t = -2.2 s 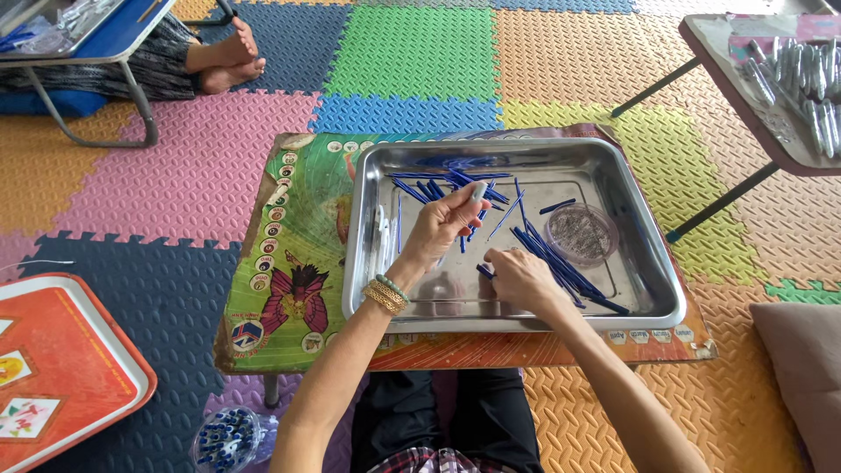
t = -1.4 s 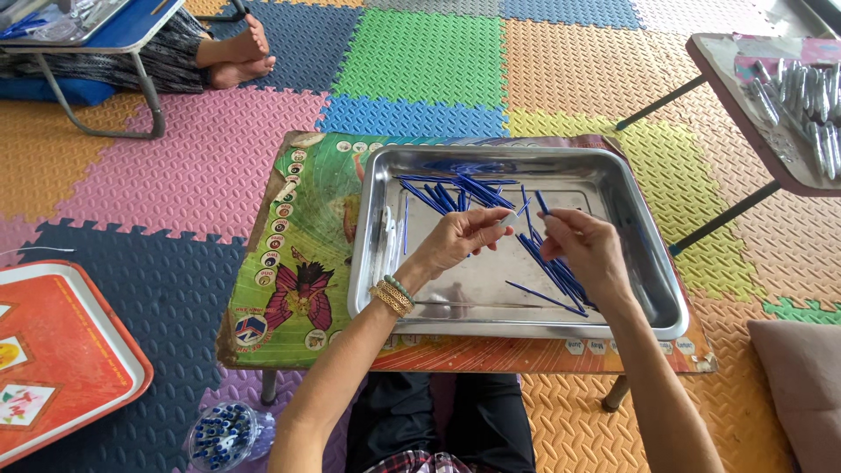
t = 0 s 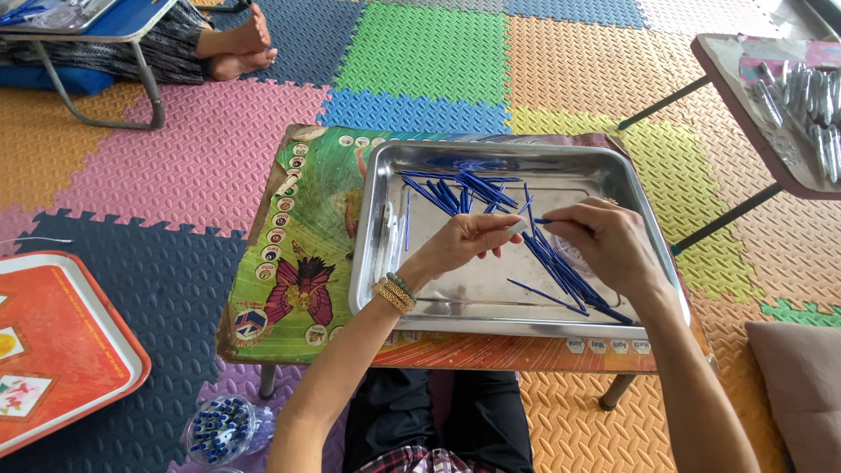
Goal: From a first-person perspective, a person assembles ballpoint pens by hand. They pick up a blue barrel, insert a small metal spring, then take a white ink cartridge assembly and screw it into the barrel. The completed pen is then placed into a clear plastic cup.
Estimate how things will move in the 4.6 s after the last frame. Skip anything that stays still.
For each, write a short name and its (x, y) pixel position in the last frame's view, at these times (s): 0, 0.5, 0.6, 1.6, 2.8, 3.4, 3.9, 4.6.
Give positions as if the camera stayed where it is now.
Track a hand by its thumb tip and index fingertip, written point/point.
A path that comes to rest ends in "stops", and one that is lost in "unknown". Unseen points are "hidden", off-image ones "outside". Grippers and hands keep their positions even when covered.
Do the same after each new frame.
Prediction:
clear pen barrel with white top: (505, 234) (506, 238) (505, 238) (490, 247) (482, 245) (484, 248) (488, 250) (196, 436)
blue pen plunger tube: (547, 221) (540, 220) (541, 218) (533, 209) hidden (523, 217) hidden hidden
left hand: (504, 237)/(519, 216) (506, 241)/(524, 219) (507, 240)/(525, 219) (503, 230)/(519, 216) (498, 227)/(510, 216) (501, 232)/(513, 221) (508, 230)/(519, 195) (218, 441)/(212, 429)
right hand: (547, 225)/(545, 215) (554, 206)/(542, 196) (556, 203)/(541, 193) (528, 195)/(544, 190) (523, 206)/(525, 206) (524, 210)/(541, 192) (525, 205)/(539, 192) (523, 274)/(528, 268)

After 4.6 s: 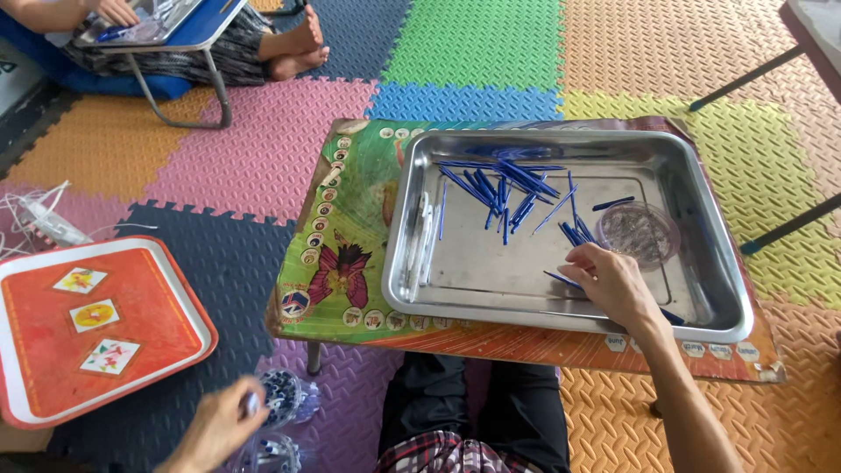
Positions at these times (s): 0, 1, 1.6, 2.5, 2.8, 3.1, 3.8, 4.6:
clear pen barrel with white top: (250, 405) (250, 465) hidden hidden hidden hidden hidden hidden
blue pen plunger tube: hidden hidden hidden hidden hidden hidden (577, 267) (552, 276)
left hand: (267, 412)/(263, 400) (236, 444)/(242, 444) (272, 430)/(251, 413) (459, 247)/(466, 240) (497, 242)/(495, 238) (559, 240)/(570, 241) (559, 256)/(555, 253) (508, 226)/(505, 223)
right hand: (563, 269)/(569, 264) (570, 273)/(571, 281) (564, 276)/(566, 278) (632, 259)/(636, 251) (625, 255)/(626, 248) (621, 255)/(618, 241) (625, 240)/(628, 232) (640, 241)/(633, 235)

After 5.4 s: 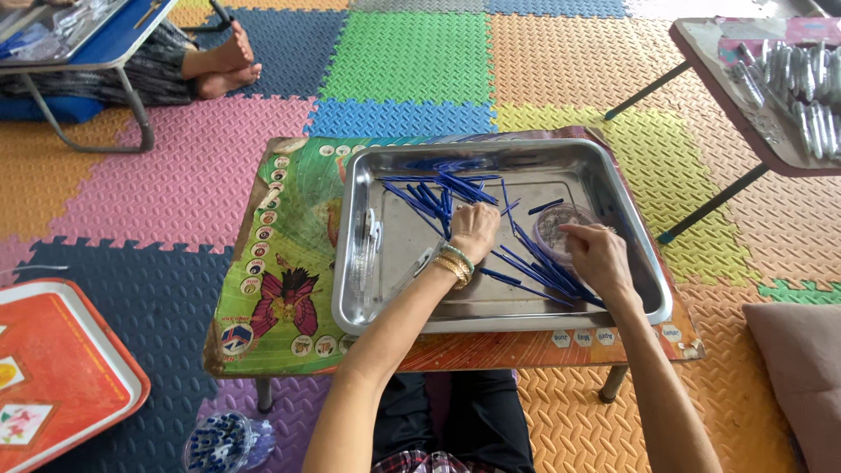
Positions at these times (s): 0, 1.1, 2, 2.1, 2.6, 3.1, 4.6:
clear pen barrel with white top: (416, 284) (416, 284) (416, 284) (416, 284) (419, 289) (453, 250) (456, 220)
blue pen plunger tube: (501, 277) (501, 277) (493, 274) (492, 272) (419, 290) hidden hidden
thin blue ink refill: (503, 213) (494, 186) (433, 174) (436, 171) (427, 164) (420, 164) (450, 233)
left hand: (488, 226)/(486, 223) (511, 203)/(508, 198) (462, 194)/(458, 178) (465, 196)/(463, 182) (457, 191)/(455, 178) (454, 186)/(452, 178) (465, 198)/(466, 176)
right hand: (569, 240)/(561, 228) (521, 237)/(518, 232) (497, 278)/(496, 265) (496, 275)/(496, 266) (438, 290)/(422, 282) (478, 264)/(478, 248) (471, 244)/(471, 228)

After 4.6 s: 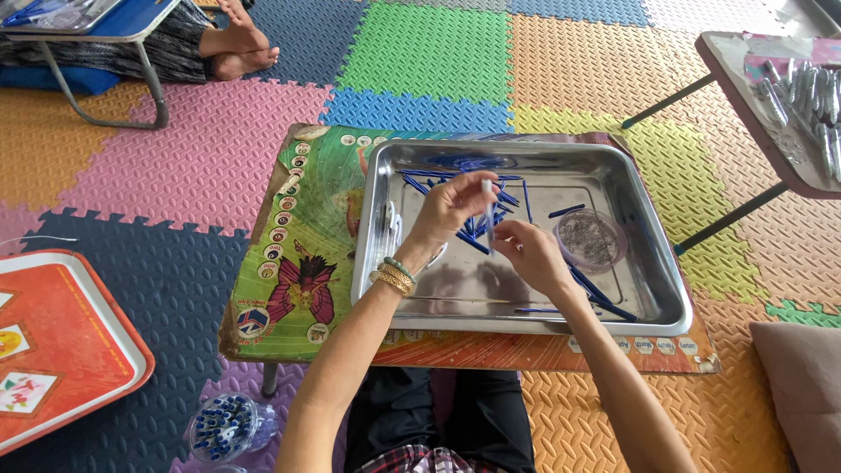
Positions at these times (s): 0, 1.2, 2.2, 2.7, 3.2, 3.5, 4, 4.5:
clear pen barrel with white top: (489, 218) (496, 225) (486, 236) (487, 232) (486, 235) (485, 235) (485, 237) (482, 242)
blue pen plunger tube: hidden (546, 209) (533, 204) (520, 196) hidden hidden hidden hidden
left hand: (496, 196)/(497, 175) (505, 227)/(516, 204) (505, 222)/(519, 208) (502, 213)/(516, 197) (505, 218)/(517, 204) (504, 218)/(516, 203) (504, 219)/(514, 204) (506, 225)/(515, 214)
right hand: (493, 243)/(494, 227) (565, 204)/(569, 187) (546, 191)/(552, 180) (527, 190)/(529, 185) (533, 192)/(534, 187) (526, 193)/(526, 177) (526, 193)/(537, 182) (523, 211)/(540, 188)

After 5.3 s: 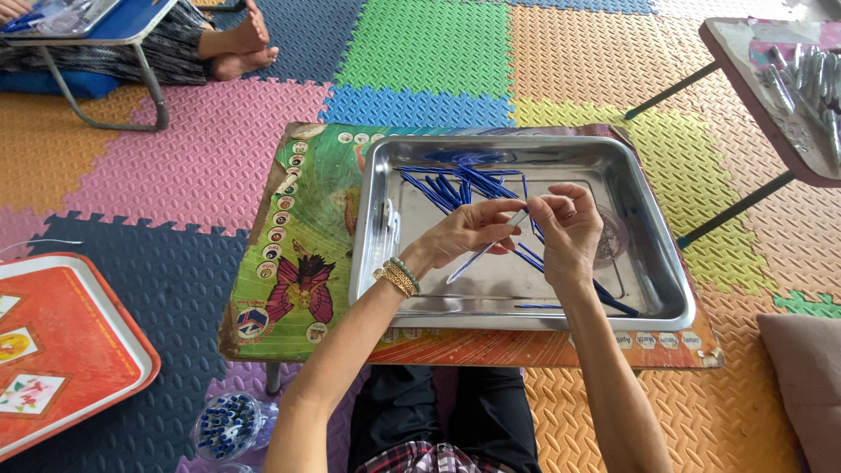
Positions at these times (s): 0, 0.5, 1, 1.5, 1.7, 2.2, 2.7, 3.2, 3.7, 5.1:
blue pen plunger tube: (526, 209) (526, 204) (526, 208) (532, 211) (534, 212) (543, 210) (539, 211) (536, 212) (530, 210) (527, 211)
right hand: (532, 200)/(554, 188) (537, 184)/(554, 180) (531, 194)/(544, 190) (526, 208)/(537, 200) (548, 191)/(567, 181) (567, 182)/(597, 180) (557, 192)/(584, 180) (554, 199)/(565, 184) (547, 191)/(550, 180) (530, 206)/(537, 193)

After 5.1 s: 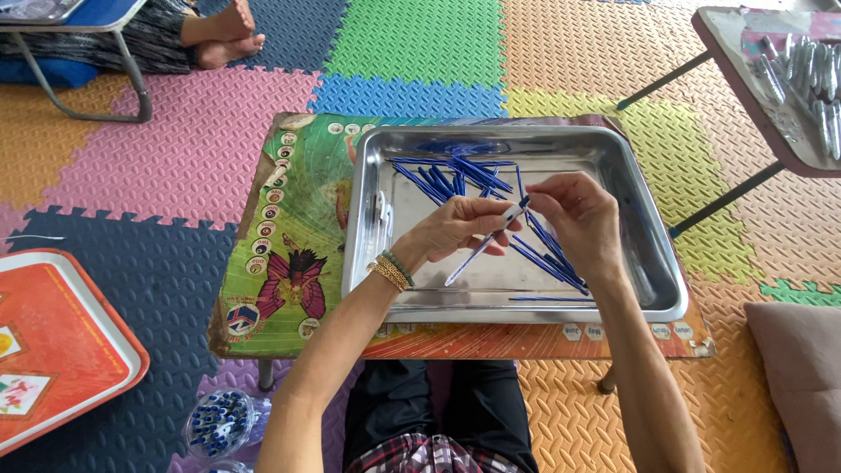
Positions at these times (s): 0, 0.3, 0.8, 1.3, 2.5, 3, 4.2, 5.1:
clear pen barrel with white top: (485, 243) (483, 250) (481, 247) (243, 326) hidden hidden hidden hidden
thin blue ink refill: hidden hidden hidden (525, 251) (506, 257) (516, 270) (467, 167) (488, 167)
left hand: (503, 223)/(519, 204) (506, 231)/(522, 211) (506, 224)/(520, 203) (231, 304)/(214, 280) (324, 343)/(332, 332) (506, 253)/(500, 258) (487, 190)/(481, 190) (506, 186)/(499, 188)
right hand: (528, 197)/(534, 184) (527, 205)/(540, 192) (526, 208)/(529, 198) (543, 244)/(543, 240) (540, 267)/(524, 253) (519, 262)/(520, 249) (581, 239)/(578, 228) (589, 215)/(596, 206)

